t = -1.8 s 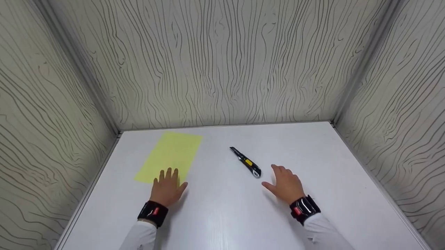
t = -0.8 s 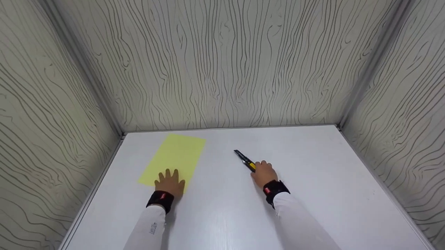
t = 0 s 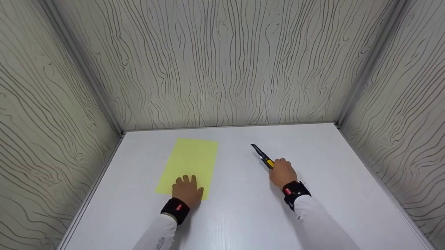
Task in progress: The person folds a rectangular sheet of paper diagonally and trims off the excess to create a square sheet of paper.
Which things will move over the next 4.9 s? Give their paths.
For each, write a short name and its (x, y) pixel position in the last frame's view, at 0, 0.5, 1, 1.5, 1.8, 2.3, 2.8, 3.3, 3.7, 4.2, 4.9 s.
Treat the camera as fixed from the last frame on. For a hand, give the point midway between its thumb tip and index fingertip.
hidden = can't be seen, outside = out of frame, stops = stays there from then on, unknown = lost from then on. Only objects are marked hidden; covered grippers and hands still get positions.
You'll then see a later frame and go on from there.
yellow sheet of paper: (191, 167) (206, 174) (220, 184) (225, 190) (225, 191) (230, 191) (240, 198) (241, 202) (241, 202) (240, 201) (239, 197)
black and yellow utility knife: (268, 161) (306, 171) (327, 183) stops
left hand: (203, 188) (219, 198) (238, 210) (233, 202) (223, 200) (232, 204) (244, 211) (245, 217) (243, 221) (237, 226) (229, 216)
right hand: (279, 174) (317, 186) (338, 198) (337, 196) (317, 181) (280, 186) (260, 214) (259, 224) (259, 225) (258, 222) (261, 219)

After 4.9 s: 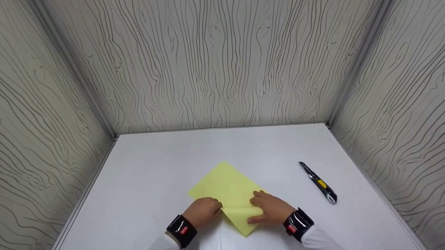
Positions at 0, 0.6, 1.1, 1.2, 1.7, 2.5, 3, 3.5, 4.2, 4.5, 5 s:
yellow sheet of paper: (233, 197) (232, 191) (232, 189) (232, 189) (231, 188) (230, 187) (228, 189) stops
left hand: (224, 217) (225, 214) (226, 204) (227, 201) (239, 203) (244, 209) (245, 214) stops
right hand: (255, 218) (267, 209) (271, 201) (270, 200) (268, 198) (269, 197) (269, 195) (265, 192) (247, 212) stops

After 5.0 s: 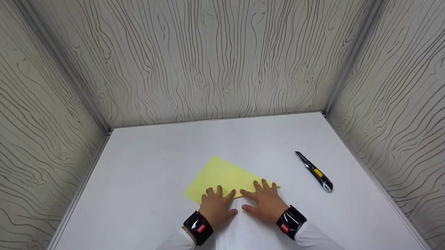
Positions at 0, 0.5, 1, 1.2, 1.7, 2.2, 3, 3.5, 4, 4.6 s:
left hand: (242, 206) (241, 204) (243, 205) (245, 207) (245, 211) (246, 215) (241, 199) (240, 193) (241, 194) (237, 196)
right hand: (247, 204) (247, 203) (247, 204) (247, 204) (247, 204) (250, 205) (249, 204) (249, 201) (249, 192) (255, 192)

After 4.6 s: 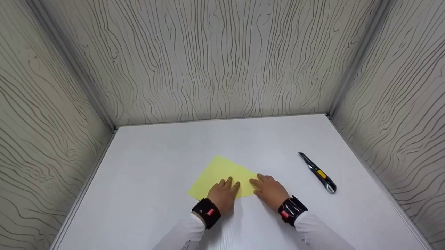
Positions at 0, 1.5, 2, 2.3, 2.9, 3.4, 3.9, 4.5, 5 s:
left hand: (240, 196) (243, 212) (243, 213) (242, 213) (239, 215) (238, 217) (239, 214) stops
right hand: (258, 192) (255, 205) (263, 206) (271, 204) (271, 204) (276, 204) (277, 204) (274, 205) (272, 206)

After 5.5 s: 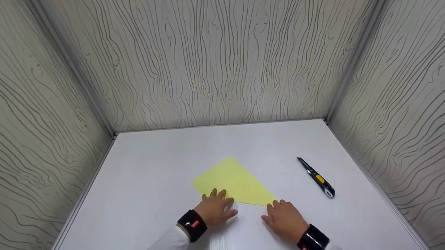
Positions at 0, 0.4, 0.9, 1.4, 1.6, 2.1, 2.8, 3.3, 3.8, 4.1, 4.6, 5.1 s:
yellow sheet of paper: (232, 184) (239, 187) (244, 195) (244, 197) (244, 198) (244, 198) (245, 197) (246, 192) (244, 179) stops
left hand: (240, 212) (240, 206) (243, 209) (246, 212) (246, 212) (247, 212) (247, 211) (236, 191) (222, 174) (226, 176) stops
right hand: (272, 221) (268, 238) (264, 249) (260, 205) (262, 193) (259, 189) (257, 191) (257, 183) (258, 172) (260, 170) (267, 168) (261, 177)

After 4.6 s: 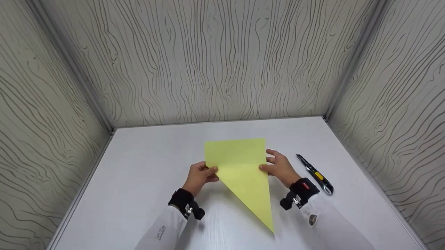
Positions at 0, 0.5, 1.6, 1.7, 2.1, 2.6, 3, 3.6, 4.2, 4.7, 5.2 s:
yellow sheet of paper: (243, 174) (244, 176) (250, 185) (251, 186) (255, 191) (253, 192) (250, 192) (249, 186) (251, 181) (249, 184) (248, 185)
left hand: (224, 173) (224, 175) (225, 184) (225, 184) (225, 180) (221, 180) (225, 182) (226, 178) (226, 178) (237, 179) (238, 179)
right hand: (267, 164) (261, 173) (265, 176) (265, 177) (265, 176) (269, 178) (264, 182) (263, 177) (264, 175) (259, 178) (259, 178)

